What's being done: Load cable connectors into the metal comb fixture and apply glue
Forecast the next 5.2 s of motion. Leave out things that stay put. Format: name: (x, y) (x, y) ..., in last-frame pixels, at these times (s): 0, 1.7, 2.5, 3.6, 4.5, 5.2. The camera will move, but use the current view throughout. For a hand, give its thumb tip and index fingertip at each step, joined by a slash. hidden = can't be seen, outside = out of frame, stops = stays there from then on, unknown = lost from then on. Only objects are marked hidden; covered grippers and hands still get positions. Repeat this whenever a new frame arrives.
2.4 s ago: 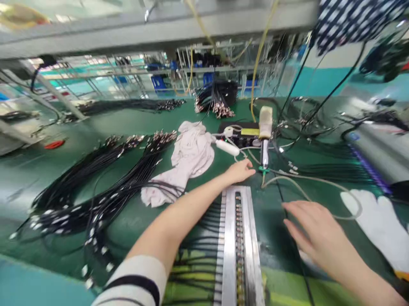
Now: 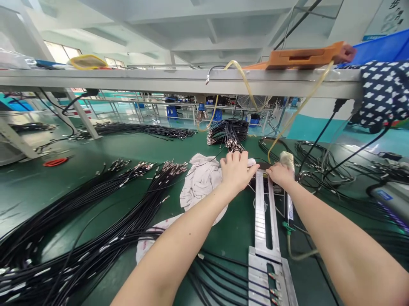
small white corded lamp: (251, 162) (254, 168) (246, 153) stops
bunch of black cables with connectors: (220, 281) (220, 281) (220, 281) outside outside outside
left hand: (257, 164)/(246, 155) (242, 182)/(236, 171) (250, 157)/(238, 158) (233, 288)/(219, 278) (227, 253)/(218, 265) outside
right hand: (265, 171)/(269, 168) (250, 175)/(252, 169) (278, 215)/(274, 204) outside/(287, 282) outside/(287, 282) unknown

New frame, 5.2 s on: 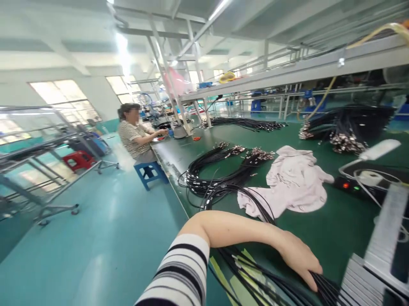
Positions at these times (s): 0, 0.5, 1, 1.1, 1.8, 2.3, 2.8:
bunch of black cables with connectors: (297, 285) (283, 293) (277, 251) (276, 254) (284, 305) (292, 300) outside
left hand: (317, 293)/(307, 279) (329, 291)/(313, 283) (329, 222)/(321, 209) (330, 233)/(329, 212) outside/(285, 300) outside/(296, 293) outside

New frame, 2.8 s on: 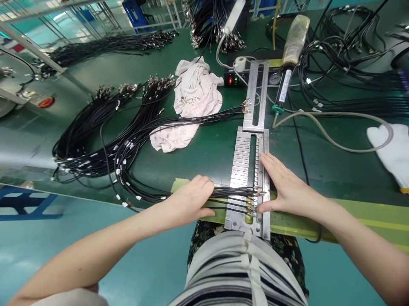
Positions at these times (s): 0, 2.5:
bunch of black cables with connectors: (201, 196) (182, 125)
left hand: (211, 207)/(209, 197) (22, 115)/(50, 137)

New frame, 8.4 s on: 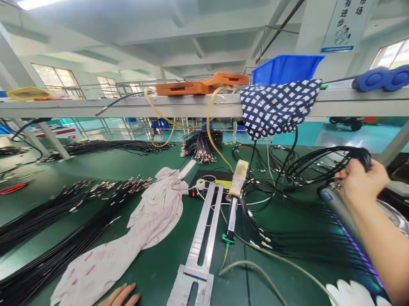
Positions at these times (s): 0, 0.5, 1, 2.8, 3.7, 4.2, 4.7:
bunch of black cables with connectors: hidden (324, 135) (352, 179) hidden hidden hidden hidden

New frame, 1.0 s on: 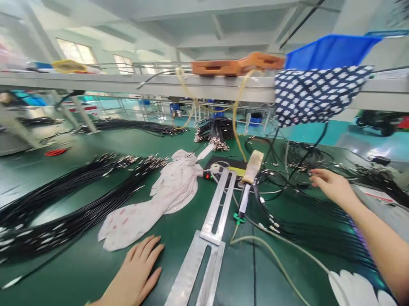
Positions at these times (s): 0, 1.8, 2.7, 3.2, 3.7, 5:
left hand: (158, 268)/(165, 248) outside/(4, 209) outside/(5, 238) outside outside outside

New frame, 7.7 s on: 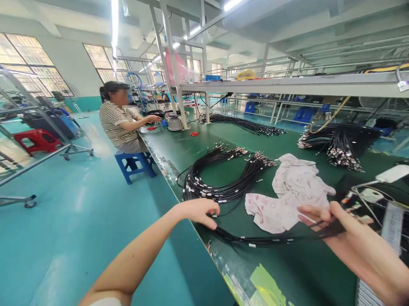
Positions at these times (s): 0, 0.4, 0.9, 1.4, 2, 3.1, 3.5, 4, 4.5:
bunch of black cables with connectors: (268, 241) (268, 253) (266, 238) (263, 259) (269, 249) (277, 255) (284, 256) (281, 255) (283, 258)
left hand: (217, 231)/(219, 219) (257, 198)/(253, 193) (242, 224)/(239, 227) (288, 262)/(293, 235) (298, 214)/(302, 219) (341, 247)/(328, 257) (342, 248)/(338, 256) (330, 237)/(330, 241) (340, 235)/(326, 239)
right hand: (332, 200)/(333, 211) (311, 215)/(303, 214) (316, 210)/(309, 195) (307, 220)/(286, 216) (307, 209)/(287, 195) (324, 220)/(300, 200) (319, 208)/(297, 208) (326, 201)/(303, 193) (323, 209)/(298, 198)

